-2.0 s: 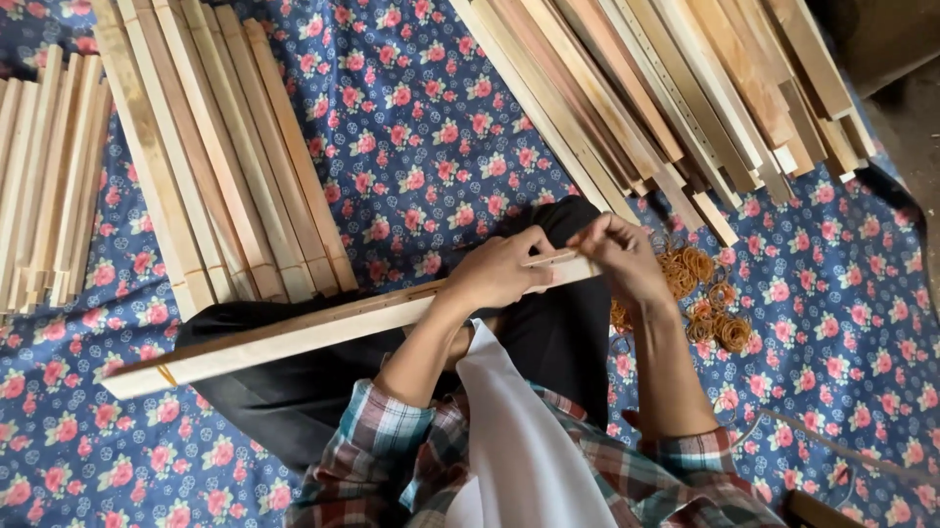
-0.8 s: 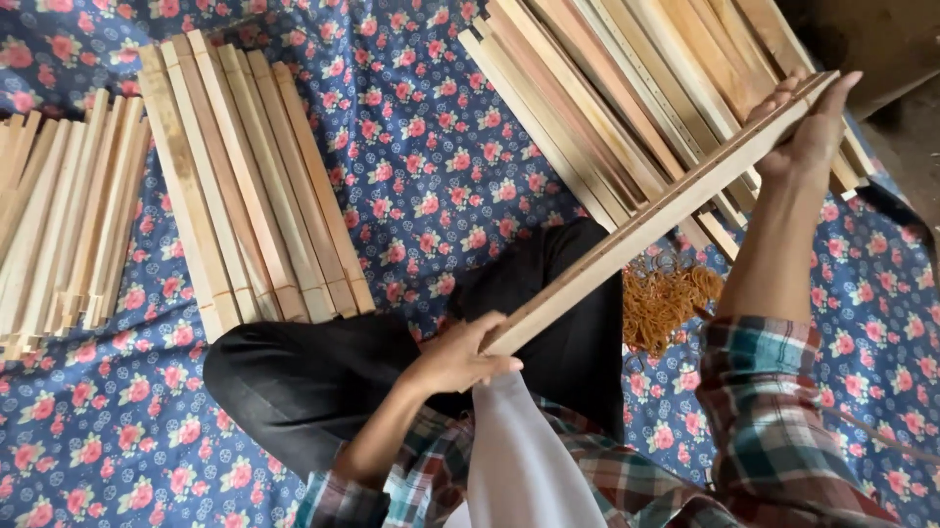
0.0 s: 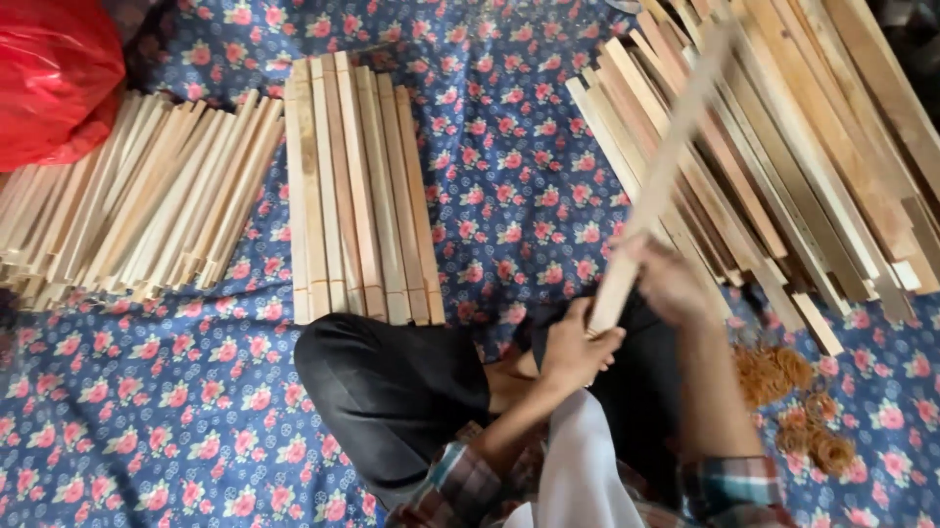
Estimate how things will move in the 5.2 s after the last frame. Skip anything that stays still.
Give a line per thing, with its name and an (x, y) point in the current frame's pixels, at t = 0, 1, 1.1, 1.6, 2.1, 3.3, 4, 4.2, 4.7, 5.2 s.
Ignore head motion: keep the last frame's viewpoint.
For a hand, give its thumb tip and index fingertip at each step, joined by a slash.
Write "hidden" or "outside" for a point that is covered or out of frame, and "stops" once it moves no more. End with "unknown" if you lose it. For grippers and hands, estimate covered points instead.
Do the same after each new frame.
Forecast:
banded pair of pale wooden slats: (664, 173) (408, 176) (407, 175) (402, 178) (392, 181) stops
pair of pinkish wooden slats: hidden hidden hidden hidden hidden (599, 204) (593, 204) (577, 202) (551, 229) (581, 245)
left hand: (616, 335)/(597, 309) (435, 289)/(423, 262) (431, 288)/(422, 264) (425, 280)/(413, 259) (545, 307)/(523, 277) (615, 247)/(623, 246) (606, 242)/(614, 249) (588, 247)/(601, 255) (562, 284)/(567, 291) (455, 349)/(446, 320)
right hand: (632, 243)/(621, 236) (404, 238)/(420, 204) (404, 245)/(420, 206) (400, 253)/(417, 211) (610, 229)/(618, 218) (717, 263)/(734, 250) (660, 283)/(664, 270) (620, 300)/(620, 289) (576, 326)/(577, 314) (681, 174)/(678, 166)

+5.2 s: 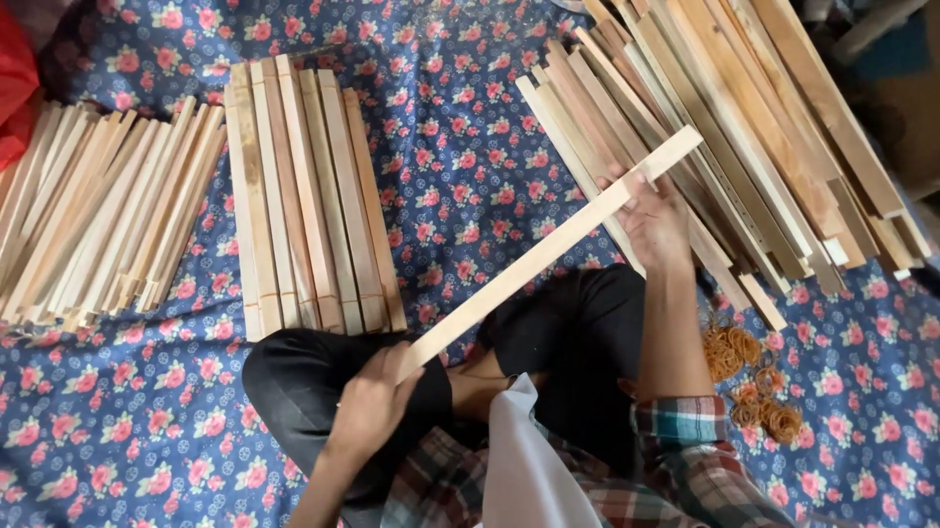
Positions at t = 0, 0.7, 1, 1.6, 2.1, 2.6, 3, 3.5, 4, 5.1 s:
pair of pinkish wooden slats: (540, 257) (519, 309) (505, 322) (445, 362) (431, 374) (428, 385) (423, 386) (407, 383) (387, 391) (510, 216)
orange rubber band: hidden hidden hidden hidden hidden (647, 289) (608, 301) (567, 317) (574, 323) (537, 360)
left hand: (416, 374)/(405, 344) (388, 374)/(393, 340) (381, 391)/(384, 351) (604, 294)/(577, 305) (587, 309)/(567, 321) (575, 314)/(560, 327) (573, 316)/(557, 331) (549, 290)/(534, 309) (549, 332)/(537, 329) (519, 194)/(523, 215)
right hand: (636, 179)/(633, 169) (695, 247)/(708, 221) (679, 252)/(691, 228) (620, 287)/(634, 270) (648, 310)/(654, 313) (653, 293)/(645, 274) (604, 309)/(591, 289) (571, 355)/(569, 358) (620, 311)/(592, 289) (518, 357)/(511, 349)

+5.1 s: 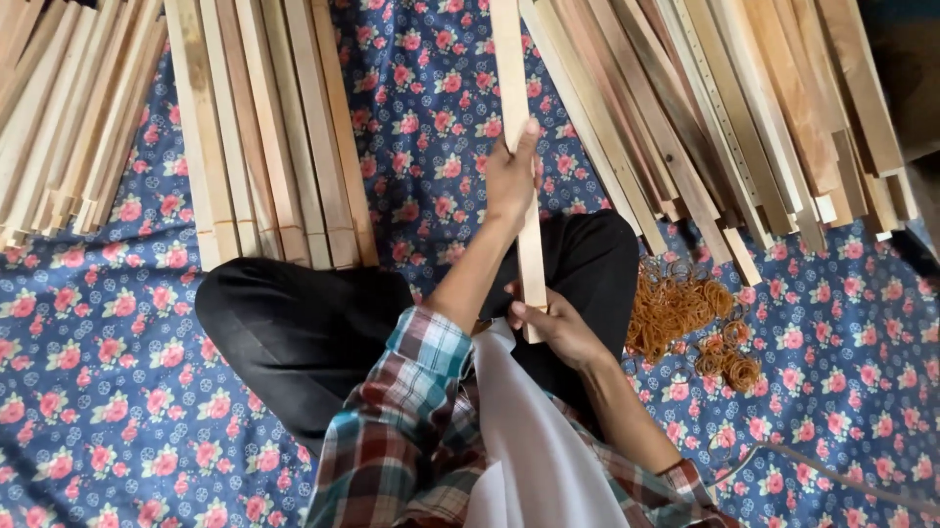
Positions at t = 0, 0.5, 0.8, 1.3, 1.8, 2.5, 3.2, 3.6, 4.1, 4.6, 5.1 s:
pair of pinkish wooden slats: (517, 147) (542, 142) (606, 146) (492, 280) (487, 306) (455, 321) (451, 343) (455, 324) (456, 318) (421, 315) (423, 322)
orange rubber band: (535, 307) (515, 312) (447, 327) (303, 361) (316, 374) (298, 387) (302, 422) (291, 378) (281, 384) (234, 350) (252, 420)
orange rubber band: hidden hidden hidden hidden hidden hidden hidden (671, 255) (638, 272) (646, 264) (576, 270)
left hand: (530, 121)/(531, 146) (558, 136)/(547, 154) (557, 194)/(532, 184) (463, 286)/(464, 268) (479, 311)/(484, 286) (610, 260)/(587, 266) (597, 267)/(571, 278) (609, 263)/(590, 269) (609, 258)/(599, 262) (598, 280)/(588, 283) (574, 251)/(563, 244)
right hand: (515, 303)/(507, 293) (526, 269)/(512, 261) (719, 170)/(708, 137) (706, 194)/(711, 159) (676, 222)/(689, 202) (671, 239)/(667, 214) (670, 274)/(674, 266) (657, 262)/(658, 256) (658, 272)/(660, 277) (652, 272)/(648, 232) (579, 312)/(578, 310)

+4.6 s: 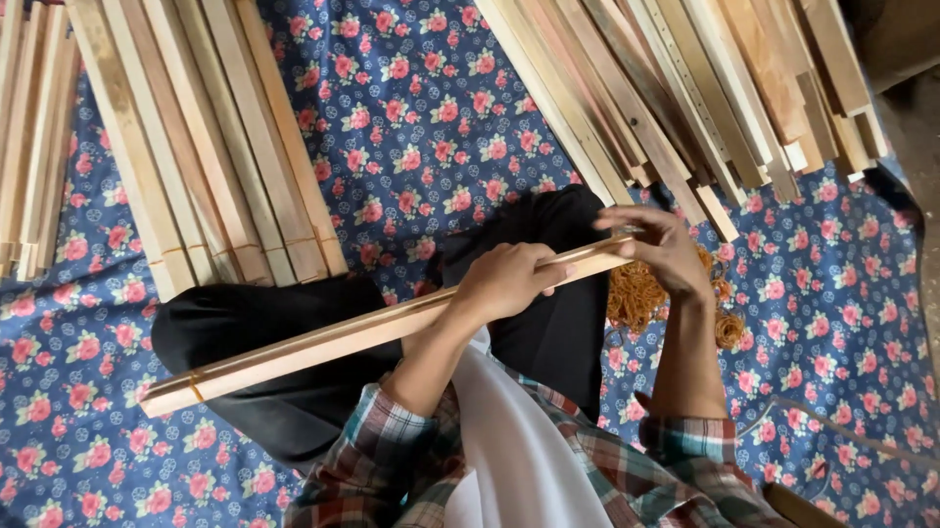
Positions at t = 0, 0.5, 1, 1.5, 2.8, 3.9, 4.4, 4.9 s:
pair of pinkish wooden slats: (391, 324) (393, 331) (364, 327) (326, 300) (566, 237) (429, 101) (283, 91) (252, 79)
orange rubber band: (195, 389) (219, 461) (147, 433) (84, 348) (378, 327) hidden hidden hidden
orange rubber band: (614, 243) (544, 257) (567, 240) (568, 262) hidden hidden hidden hidden
left hand: (563, 270)/(555, 271) (535, 244)/(525, 236) (537, 266)/(529, 256) (535, 279)/(524, 277) (405, 341)/(385, 331) (427, 273)/(422, 279) (328, 250)/(288, 228) (331, 239)/(283, 202)
right hand: (620, 252)/(613, 210) (552, 300)/(551, 297) (630, 244)/(602, 215) (592, 241)/(585, 228) (738, 163)/(703, 160) (411, 209)/(411, 188) (288, 173)/(295, 161) (301, 157)/(301, 139)

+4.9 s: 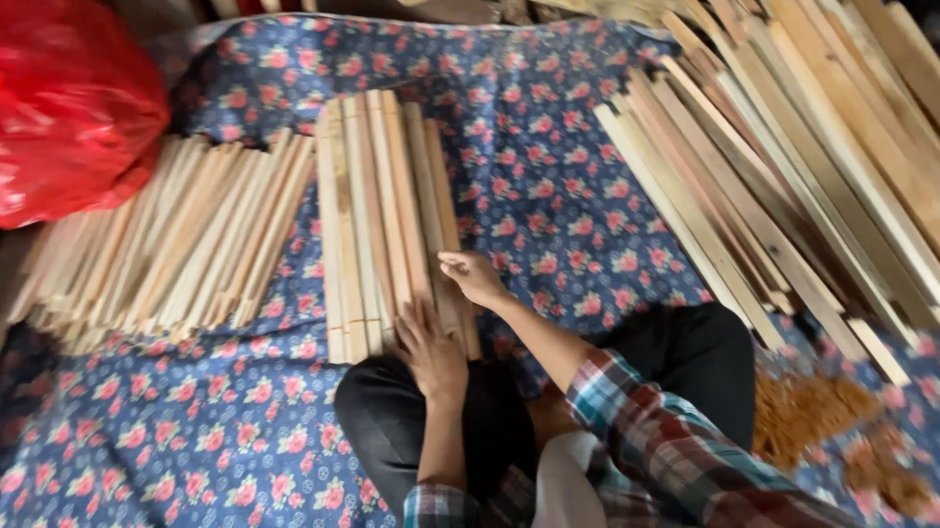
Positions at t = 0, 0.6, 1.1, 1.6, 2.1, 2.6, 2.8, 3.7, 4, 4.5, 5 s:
pair of drilled wooden slats: hidden (674, 233) (687, 242) (635, 269) (607, 276) (593, 281) (585, 281) (629, 351) (625, 365) (628, 373) (624, 373)
left hand: (456, 339)/(426, 304) (680, 385)/(668, 365) (712, 291)/(718, 300) (633, 304)/(651, 314) (613, 318)/(625, 318) (606, 321)/(617, 326) (599, 327)/(601, 332) (488, 399)/(496, 366) (483, 405)/(491, 377) (487, 411)/(499, 382) (480, 406)/(493, 377)
right hand: (443, 270)/(443, 255) (750, 347)/(765, 351) (746, 355)/(759, 344) (810, 322)/(825, 317) (698, 343)/(695, 344) (629, 396)/(630, 386) (625, 399)/(622, 383) (854, 294)/(880, 265) (853, 317)/(868, 290) (855, 329)/(872, 303) (858, 333)/(851, 316)

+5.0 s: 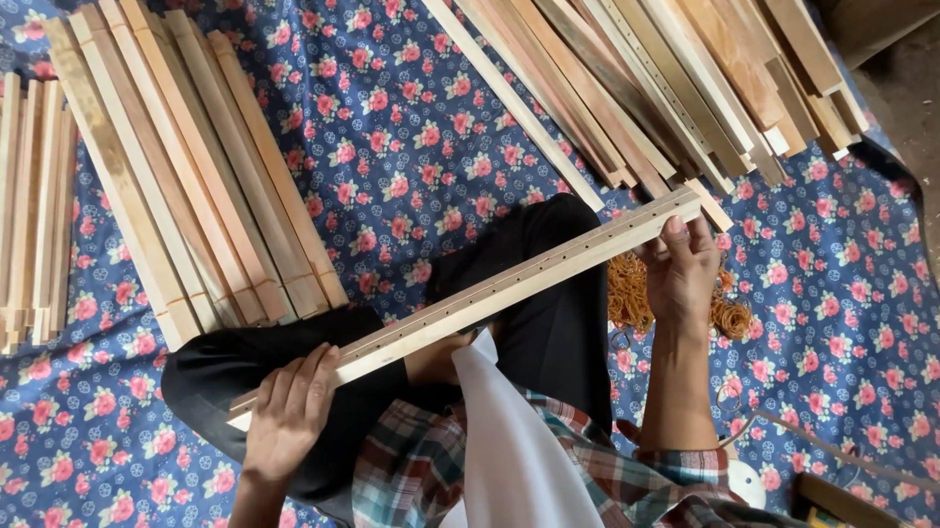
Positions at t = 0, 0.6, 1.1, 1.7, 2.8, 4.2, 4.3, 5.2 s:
pair of drilled wooden slats: (467, 307) (410, 332) (381, 353) (382, 354) (350, 341) (360, 391) (362, 392) (256, 221)
orange rubber band: hidden hidden hidden (613, 237) (535, 262) (546, 260) (540, 271) hidden
left hand: (329, 373)/(327, 345) (515, 288)/(493, 265) (544, 257)/(532, 261) (550, 261)/(540, 262) (493, 211)/(483, 202) (519, 284)/(514, 287) (521, 288)/(515, 288) (310, 223)/(327, 234)
right hand: (677, 218)/(675, 199) (595, 234)/(598, 224) (631, 235)/(618, 235) (617, 239)/(621, 235) (582, 312)/(563, 327) (543, 289)/(540, 251) (542, 294)/(539, 258) (491, 347)/(486, 318)

